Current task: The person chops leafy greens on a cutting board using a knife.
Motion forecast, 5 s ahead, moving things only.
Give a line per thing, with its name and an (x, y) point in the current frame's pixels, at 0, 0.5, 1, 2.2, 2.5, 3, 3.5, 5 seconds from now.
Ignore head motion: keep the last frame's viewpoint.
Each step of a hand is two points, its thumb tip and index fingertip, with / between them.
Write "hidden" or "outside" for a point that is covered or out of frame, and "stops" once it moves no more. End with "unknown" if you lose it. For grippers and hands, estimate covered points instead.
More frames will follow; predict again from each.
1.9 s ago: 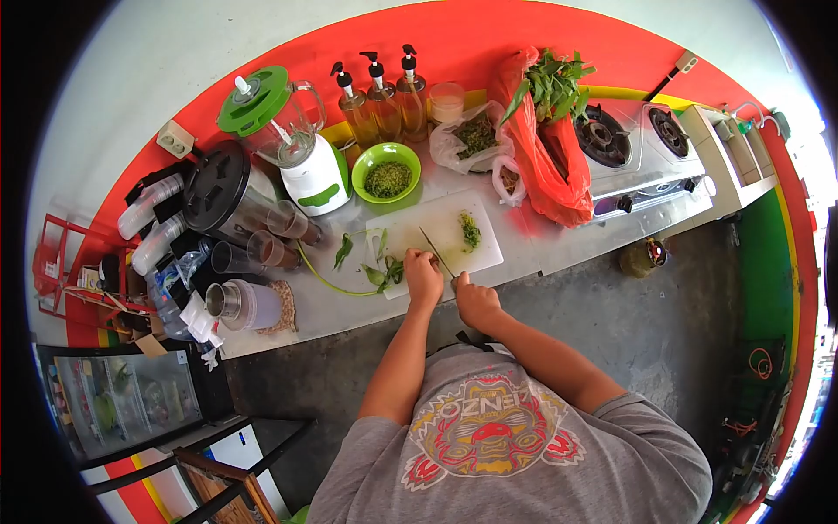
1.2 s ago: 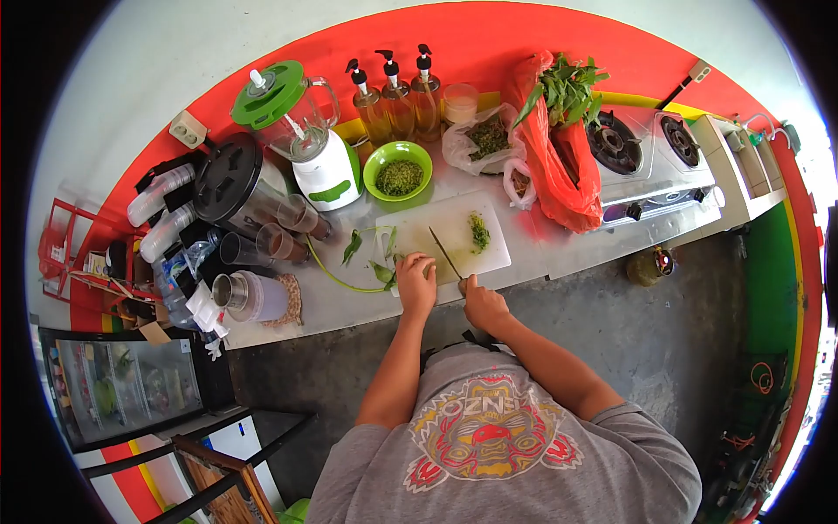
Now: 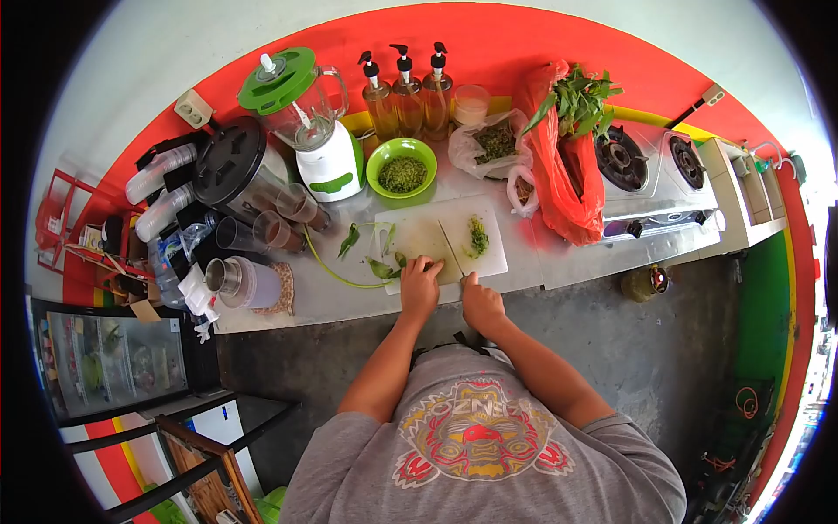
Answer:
right hand: (470, 301)/(476, 282) (470, 307)/(476, 286) (468, 310)/(475, 288) (466, 302)/(471, 284) (463, 305)/(471, 290) (458, 296)/(465, 279) (456, 298)/(464, 284) (454, 317)/(462, 294)

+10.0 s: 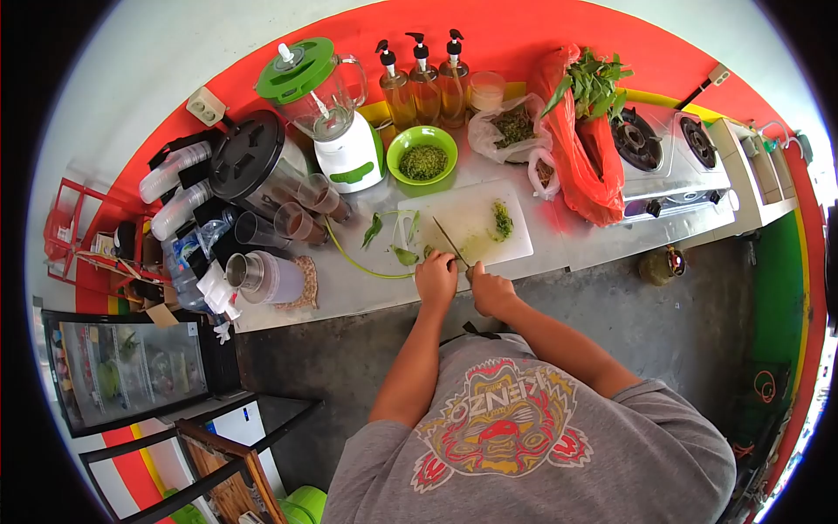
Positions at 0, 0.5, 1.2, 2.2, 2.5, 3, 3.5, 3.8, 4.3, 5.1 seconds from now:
kitchen knife: (456, 249) (458, 257) (454, 256) (498, 236) (484, 242) (481, 242) stops
small bunch of green leaves: (431, 253) (432, 252) (432, 252) (445, 257) (443, 258) (464, 256) stops
left hand: (452, 261)/(452, 260) (451, 261)/(451, 259) (448, 261)/(448, 260) (479, 247)/(478, 246) (476, 248)/(477, 244) (472, 254)/(474, 245) (471, 254)/(471, 243) (449, 257)/(450, 246) (471, 255)/(472, 249) (473, 252)/(472, 246)
right hand: (482, 301)/(483, 276) (484, 309)/(484, 283) (477, 312)/(482, 285) (514, 286)/(520, 264) (499, 289)/(507, 270) (499, 294)/(505, 267) (498, 299)/(504, 271) (501, 295)/(505, 271) stops

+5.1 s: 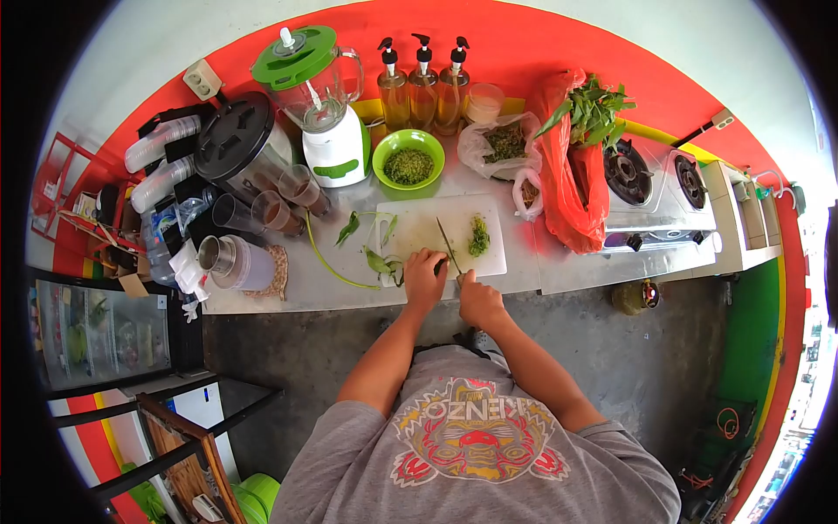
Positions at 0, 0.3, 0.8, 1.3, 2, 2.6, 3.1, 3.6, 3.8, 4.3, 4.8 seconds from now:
kitchen knife: (452, 253) (451, 252) (449, 257) (448, 254) (446, 258) (446, 262) (445, 258) (446, 265) stops
right hand: (467, 304)/(474, 281) (466, 302)/(474, 279) (464, 308)/(470, 287) (463, 304)/(469, 287) (463, 310)/(469, 292) (462, 310)/(468, 295) (462, 309)/(469, 292) (460, 312)/(466, 295) (463, 310)/(468, 294) (463, 307)/(468, 292) (461, 318)/(466, 301)

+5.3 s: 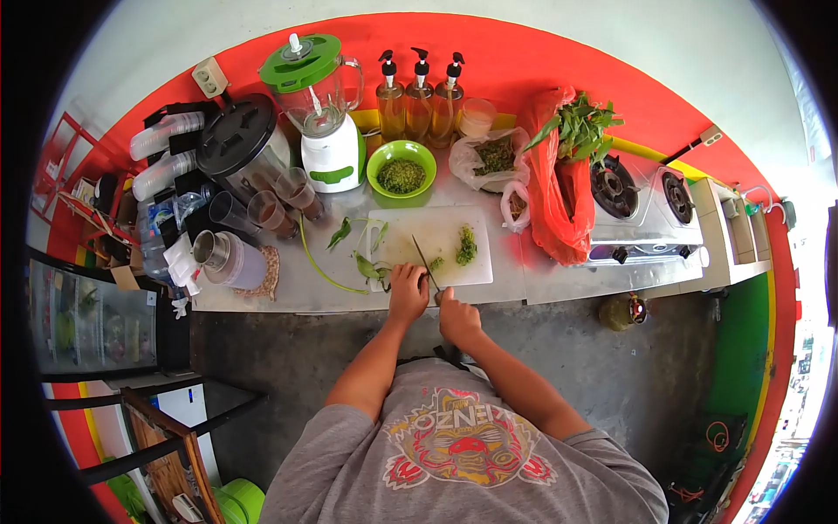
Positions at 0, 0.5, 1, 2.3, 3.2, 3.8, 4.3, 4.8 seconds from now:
kitchen knife: (428, 269) (429, 271) (429, 278) (457, 263) (442, 264) (441, 275) (440, 267) (439, 267)
right hand: (447, 318)/(451, 300) (446, 318)/(451, 301) (443, 325)/(449, 307) (468, 312)/(477, 296) (458, 318)/(463, 296) (453, 333)/(460, 309) (454, 325)/(461, 299) (455, 324)/(460, 299)

